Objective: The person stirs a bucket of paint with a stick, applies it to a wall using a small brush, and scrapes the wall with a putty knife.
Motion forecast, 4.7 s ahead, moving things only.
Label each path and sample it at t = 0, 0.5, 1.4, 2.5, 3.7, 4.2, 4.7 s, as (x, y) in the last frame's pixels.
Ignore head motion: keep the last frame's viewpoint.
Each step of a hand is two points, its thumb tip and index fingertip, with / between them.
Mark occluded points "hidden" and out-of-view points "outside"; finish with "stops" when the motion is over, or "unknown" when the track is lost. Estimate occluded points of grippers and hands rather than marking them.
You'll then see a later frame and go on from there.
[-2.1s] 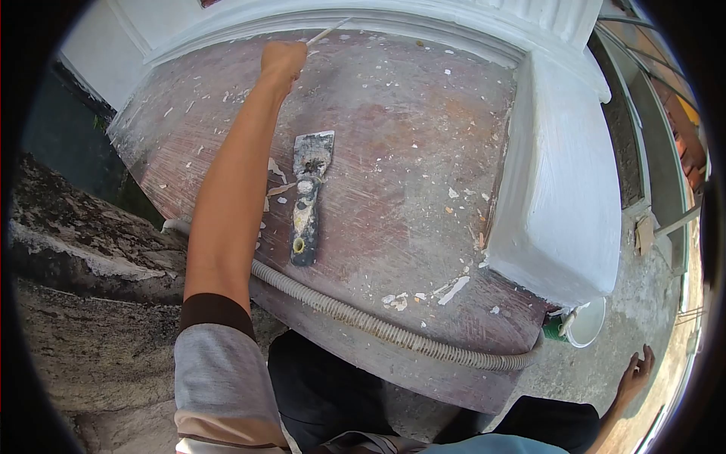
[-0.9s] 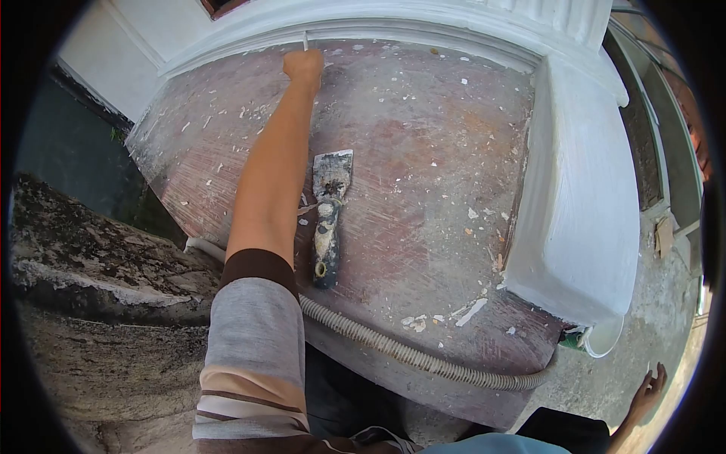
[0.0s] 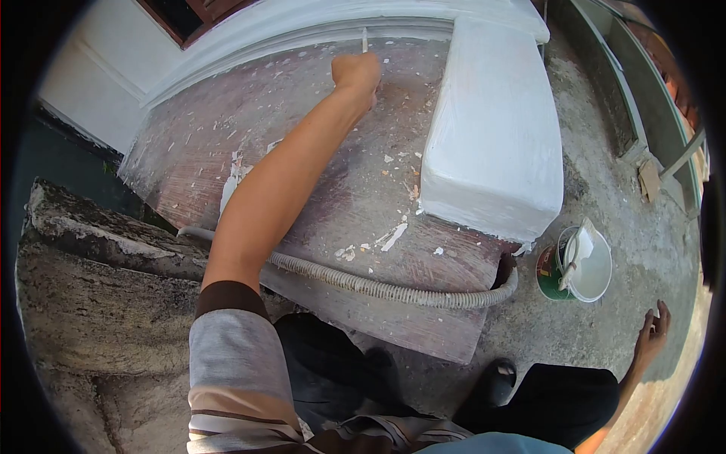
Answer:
small thin paintbrush: (365, 48) (393, 54) (550, 297) (676, 214) hidden hidden hidden
left hand: (369, 63)/(374, 69) (379, 66)/(383, 72) (463, 350)/(487, 312) (406, 420)/(403, 399) outside/(97, 447) unknown
right hand: (653, 313)/(660, 301) (654, 313)/(661, 303) (552, 290)/(535, 274) (675, 209)/(675, 203) unknown

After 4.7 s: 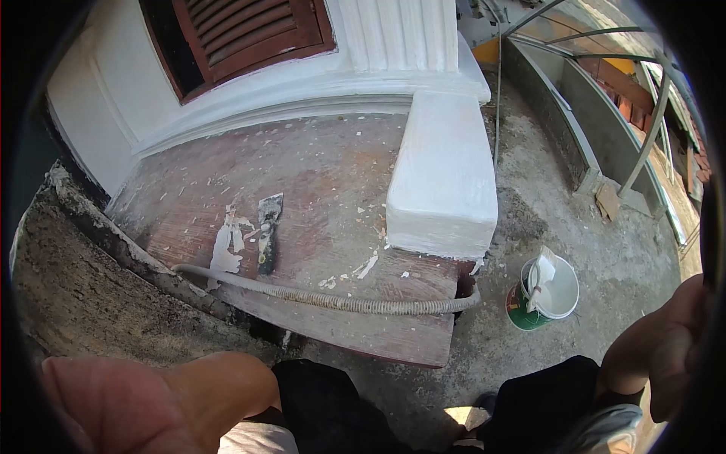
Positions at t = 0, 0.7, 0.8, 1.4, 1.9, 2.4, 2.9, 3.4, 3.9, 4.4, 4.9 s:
small thin paintbrush: hidden (644, 159) (636, 149) (644, 223) (649, 243) (641, 231) (633, 220) (626, 211) (599, 231) (582, 229) (582, 237)
paint-stained putty knife: (268, 232) (268, 232) (268, 232) (268, 232) (261, 224) (177, 333) (260, 448) (250, 436) stops
left hand: (71, 399)/(62, 374) (79, 292)/(90, 276) (99, 250)/(115, 240) (314, 233)/(315, 228) (267, 249)/(253, 236) (183, 360)/(172, 341) outside/(257, 450) (243, 438)/(231, 431) (240, 376)/(234, 384) (304, 390)/(294, 384) (313, 391)/(294, 387)

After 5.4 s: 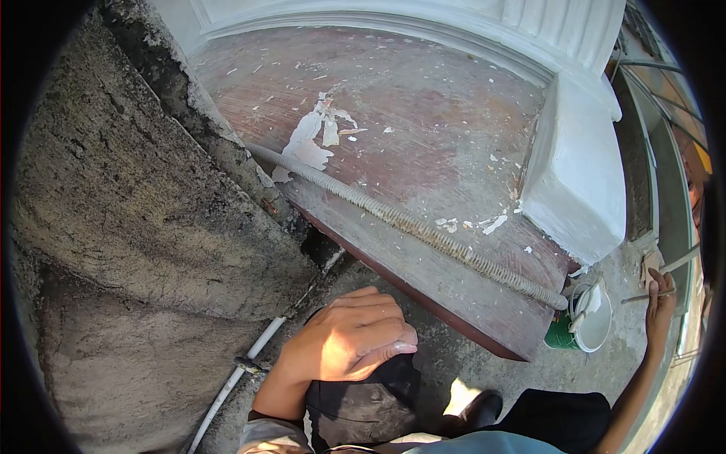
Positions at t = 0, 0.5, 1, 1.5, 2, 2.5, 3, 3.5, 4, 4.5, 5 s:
small thin paintbrush: (649, 295) (647, 303) (649, 295) (655, 314) (611, 331) (608, 331) (622, 345) (628, 345) (609, 334) (612, 335) (618, 357)
left hand: (407, 351)/(404, 341) (412, 355)/(399, 344) (410, 359)/(403, 344) (409, 348)/(404, 341) (441, 331)/(436, 326) (446, 329)/(440, 321) (437, 331)/(433, 322) (430, 333)/(423, 329) (431, 336)/(424, 332) (430, 335)/(423, 331) (438, 335)/(433, 330)
right hand: (655, 280)/(656, 271) (655, 284)/(656, 288) (650, 288)/(651, 296) (657, 311)/(659, 318) (612, 330)/(612, 330) (608, 330)/(608, 331) (626, 344)/(625, 347) (631, 343)/(630, 347) (605, 334)/(606, 334) (615, 335)/(615, 336) (621, 356)/(621, 356)

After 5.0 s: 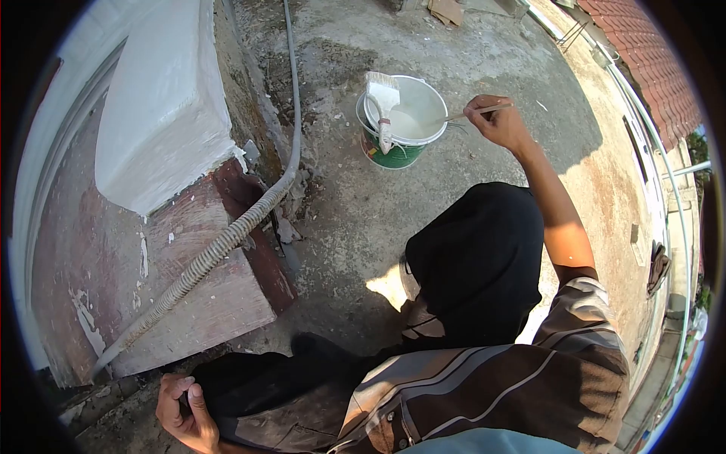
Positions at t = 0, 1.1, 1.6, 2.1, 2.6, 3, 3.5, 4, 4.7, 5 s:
small thin paintbrush: (470, 112) (473, 123) hidden hidden (29, 286) (30, 253) (36, 235) stops
left hand: (196, 385)/(193, 383) (197, 392)/(190, 391) (158, 431)/(140, 378) unknown
right hand: (471, 109)/(473, 108) (492, 126)/(487, 122) unknown

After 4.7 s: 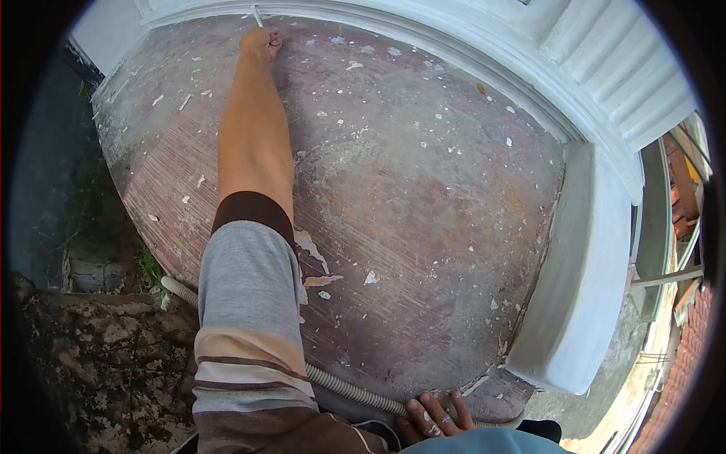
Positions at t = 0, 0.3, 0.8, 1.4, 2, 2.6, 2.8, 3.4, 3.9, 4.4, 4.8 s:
small thin paintbrush: (259, 20) (265, 23) (287, 22) (368, 43) (475, 125) (264, 31) (246, 24) (255, 14) (308, 22) (453, 103) (265, 20)
left hand: (269, 33)/(269, 30) (271, 35)/(273, 34) (297, 38)/(302, 39) (385, 69)/(389, 68) (466, 158)/(465, 147) (291, 41)/(296, 43) (262, 30)/(267, 30) (268, 24)/(274, 25) (327, 44)/(330, 45) (474, 138)/(482, 140) (308, 55)/(301, 47)
right hand: (407, 440)/(406, 413) (403, 436)/(399, 417) (408, 445)/(402, 426) (416, 449)/(412, 428) (411, 451)/(411, 431) (411, 446)/(408, 428) (407, 441)/(403, 425) (402, 439)/(399, 420) (412, 444)/(407, 427) (417, 450)/(409, 432) (409, 445)/(402, 430)

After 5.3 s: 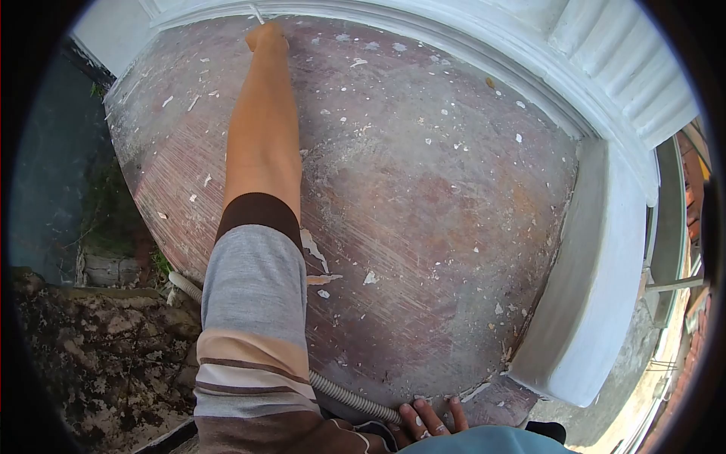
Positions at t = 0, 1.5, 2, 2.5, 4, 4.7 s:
small thin paintbrush: (260, 17) (539, 142) (537, 175) (456, 103) (410, 96) (556, 193)
left hand: (276, 25)/(274, 28) (536, 174)/(539, 180) (500, 194)/(501, 204) (436, 128)/(441, 129) (395, 113)/(403, 118) (519, 208)/(524, 214)
right hand: (409, 446)/(403, 417) (413, 453)/(408, 436) stops

